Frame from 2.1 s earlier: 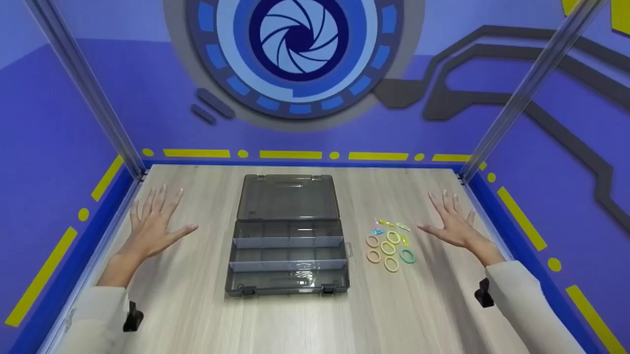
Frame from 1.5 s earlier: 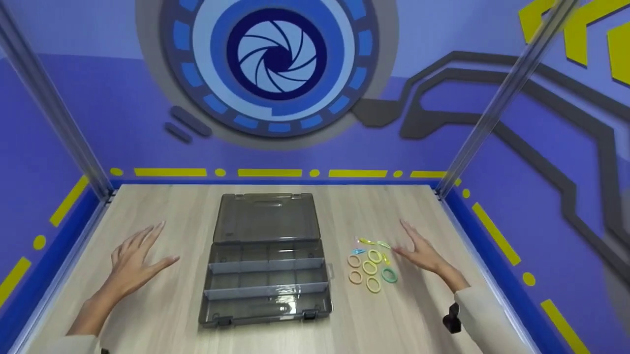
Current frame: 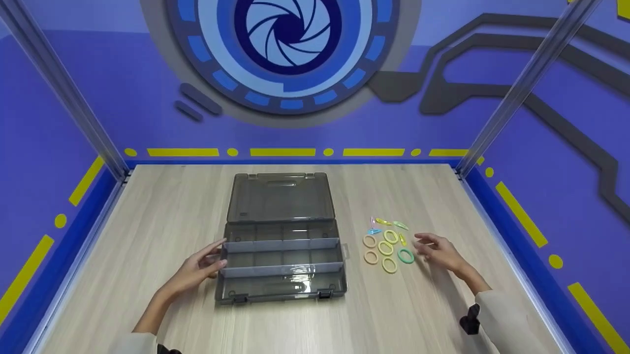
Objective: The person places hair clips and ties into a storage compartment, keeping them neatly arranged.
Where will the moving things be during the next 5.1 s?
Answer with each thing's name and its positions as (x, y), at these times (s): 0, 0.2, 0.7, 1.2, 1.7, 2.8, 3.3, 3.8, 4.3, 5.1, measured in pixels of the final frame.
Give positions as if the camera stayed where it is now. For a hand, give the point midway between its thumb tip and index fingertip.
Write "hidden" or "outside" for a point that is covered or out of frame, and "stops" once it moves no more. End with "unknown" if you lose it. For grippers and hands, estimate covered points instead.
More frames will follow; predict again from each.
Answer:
green hair tie: (406, 256) (406, 256) (406, 256) (405, 257) (407, 254) (368, 241) (336, 246) (318, 247) (304, 245) (279, 251)
right hand: (419, 244) (417, 245) (413, 254) (410, 256) (413, 254) (376, 242) (345, 245) (326, 247) (312, 245) (289, 253)

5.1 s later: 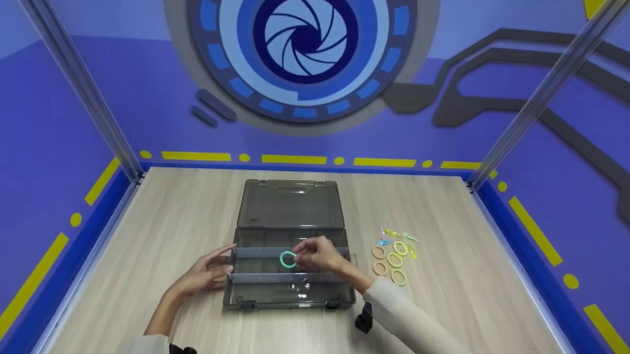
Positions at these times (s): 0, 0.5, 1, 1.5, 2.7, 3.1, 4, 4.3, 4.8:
green hair tie: (288, 259) (277, 261) (262, 268) (253, 270) (245, 272) stops
right hand: (298, 261) (287, 262) (273, 267) (264, 269) (275, 266) (298, 260) (348, 251) (367, 253) (394, 257)

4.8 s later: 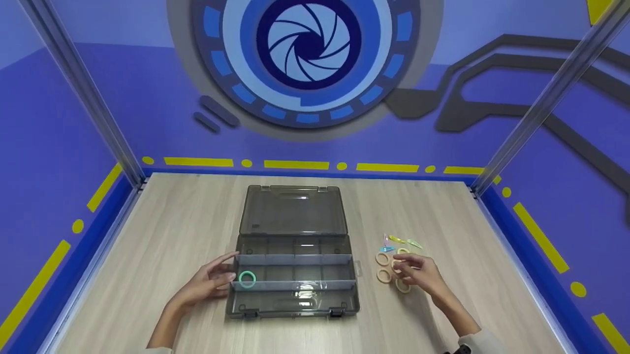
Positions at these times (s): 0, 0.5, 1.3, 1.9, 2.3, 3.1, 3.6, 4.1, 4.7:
yellow hair tie: (403, 285) (403, 285) (400, 285) (403, 286) (399, 283) (376, 276) (350, 271) (329, 266) (298, 263)
right hand: (398, 264) (414, 278) (407, 286) (408, 286) (405, 282) (382, 274) (358, 270) (337, 267) (308, 263)

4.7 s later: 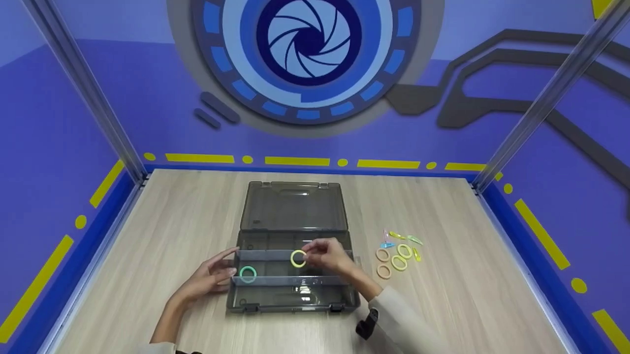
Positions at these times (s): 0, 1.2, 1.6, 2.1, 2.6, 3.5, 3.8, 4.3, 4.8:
yellow hair tie: (298, 259) (272, 268) (269, 271) (266, 272) stops
right hand: (308, 258) (281, 267) (279, 270) (276, 270) (276, 269) (296, 264) (311, 263) (343, 258) (381, 255)

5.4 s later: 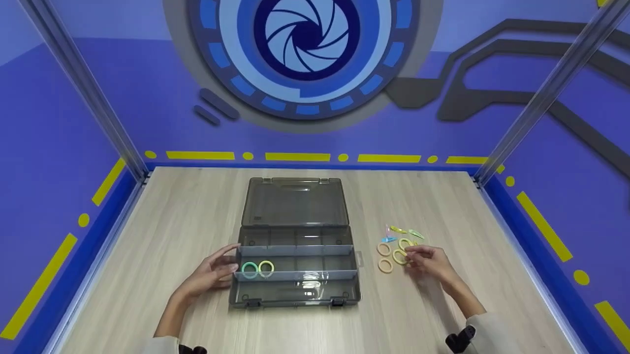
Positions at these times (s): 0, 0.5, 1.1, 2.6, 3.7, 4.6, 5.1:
yellow hair tie: (400, 257) (400, 257) (398, 259) (375, 255) (325, 251) (304, 260) (294, 264)
right hand: (410, 255) (411, 260) (406, 261) (383, 254) (334, 252) (314, 261) (304, 264)

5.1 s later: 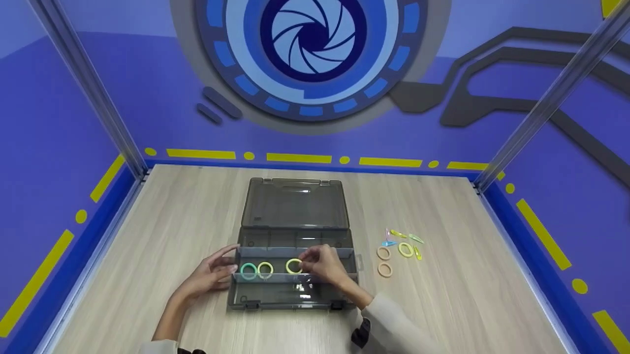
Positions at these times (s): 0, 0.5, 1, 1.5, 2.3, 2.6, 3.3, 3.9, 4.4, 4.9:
right hand: (304, 266) (296, 268) (295, 268) (297, 266) (330, 254) (346, 250) (380, 252) (395, 258) (392, 266) (390, 268)

